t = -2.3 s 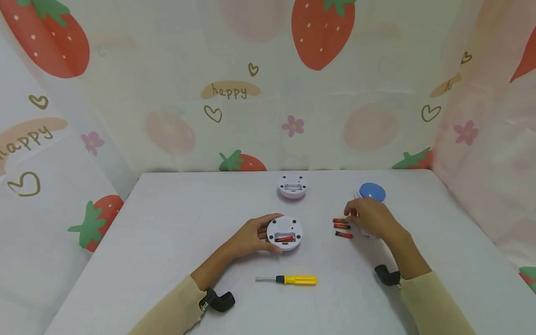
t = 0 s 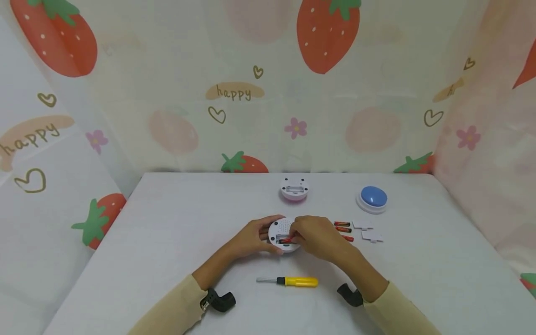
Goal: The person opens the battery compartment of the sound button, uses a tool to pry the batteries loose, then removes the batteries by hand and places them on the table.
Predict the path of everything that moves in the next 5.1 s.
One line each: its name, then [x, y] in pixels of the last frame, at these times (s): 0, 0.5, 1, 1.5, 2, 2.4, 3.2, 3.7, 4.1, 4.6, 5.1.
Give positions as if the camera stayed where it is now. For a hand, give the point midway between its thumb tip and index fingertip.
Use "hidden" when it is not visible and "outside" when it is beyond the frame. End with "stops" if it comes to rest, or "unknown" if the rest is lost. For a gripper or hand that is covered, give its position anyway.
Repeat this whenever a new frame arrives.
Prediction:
white sound button with open battery compartment: [283, 234] [286, 235] [285, 236] [286, 236] [286, 236] [286, 236] [286, 237] [285, 236] [285, 236] [282, 235] [269, 222]
red and black battery: [286, 240] [299, 233] [321, 231] [334, 235] [345, 242] [346, 247] [345, 247] [347, 247] stops
left hand: [279, 229] [280, 229] [280, 229] [280, 229] [280, 229] [280, 229] [280, 230] [280, 230] [279, 229] [277, 228] [265, 216]
right hand: [287, 235] [299, 231] [319, 229] [332, 233] [342, 238] [343, 241] [340, 241] [311, 233] [291, 232] [287, 232] [276, 219]

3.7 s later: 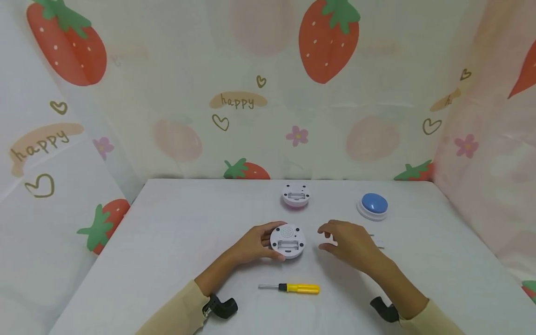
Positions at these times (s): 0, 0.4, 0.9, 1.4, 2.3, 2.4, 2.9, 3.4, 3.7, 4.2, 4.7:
white sound button with open battery compartment: [287, 241] [287, 241] [285, 239] [272, 227] [254, 197] stops
left hand: [281, 235] [281, 234] [279, 233] [267, 221] [249, 195] [248, 194] [244, 197] [245, 189] [251, 177] [285, 183] [319, 190]
right hand: [313, 238] [293, 237] [289, 237] [278, 224] [260, 201] [259, 202] [256, 203] [260, 194] [270, 195] [302, 194] [336, 193]

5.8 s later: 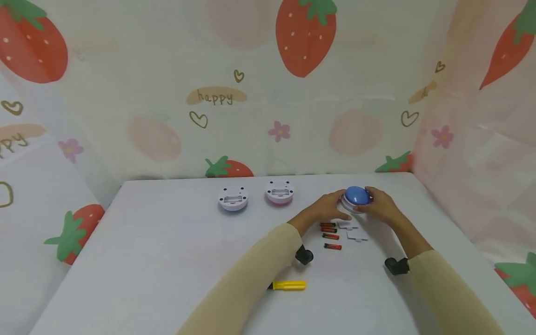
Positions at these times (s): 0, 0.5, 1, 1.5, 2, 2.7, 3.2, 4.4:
blue and white sound button: [356, 198] [356, 198] [356, 199] [351, 199] [328, 206] [299, 223] [288, 226] [270, 244]
left hand: [340, 200] [338, 201] [338, 200] [330, 196] [311, 200] [284, 216] [272, 217] [267, 221]
right hand: [351, 195] [349, 196] [348, 195] [342, 195] [320, 200] [296, 210] [291, 211] [273, 232]

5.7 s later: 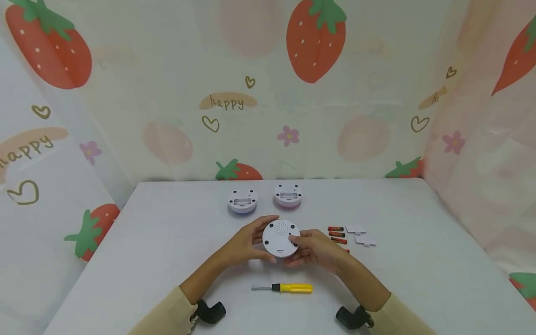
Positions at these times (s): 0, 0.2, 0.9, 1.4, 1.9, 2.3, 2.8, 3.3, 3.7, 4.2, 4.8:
blue and white sound button: [281, 238] [280, 240] [281, 247] stops
white battery cover: [281, 246] [281, 246] [281, 246] [281, 246] [281, 246] [281, 246] [281, 246] [281, 246] [281, 246] [281, 246] [269, 253]
right hand: [283, 236] [283, 237] [284, 237] [285, 239] [284, 236] [276, 249] [276, 253] [283, 261] [283, 260] [283, 259] [280, 256]

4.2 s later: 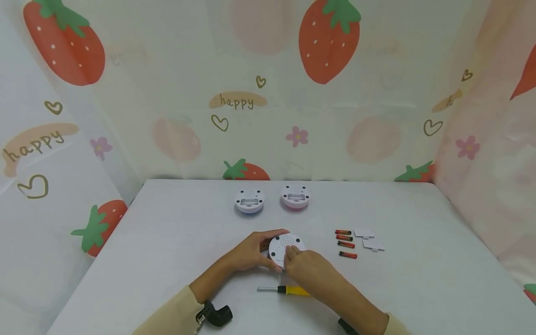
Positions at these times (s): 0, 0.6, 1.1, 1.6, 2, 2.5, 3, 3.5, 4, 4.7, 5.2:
white battery cover: [281, 258] [282, 257] [282, 257] [282, 258] [282, 259] [283, 257] [284, 255] [304, 248] [341, 249] [374, 262] [378, 265]
right hand: [290, 261] [287, 258] [285, 254] [285, 253] [286, 252] [287, 254] [289, 254] [305, 246] [334, 248] [370, 258] [374, 262]

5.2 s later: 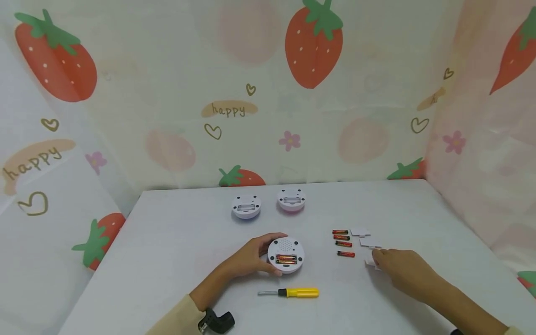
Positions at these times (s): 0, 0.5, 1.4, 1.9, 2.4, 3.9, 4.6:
yellow-handled screwdriver: [292, 292] [292, 292] [292, 292] [290, 291] [291, 292] [318, 243] [317, 240]
right hand: [371, 260] [368, 259] [311, 272] [294, 287] [292, 286] [315, 242] [312, 236]

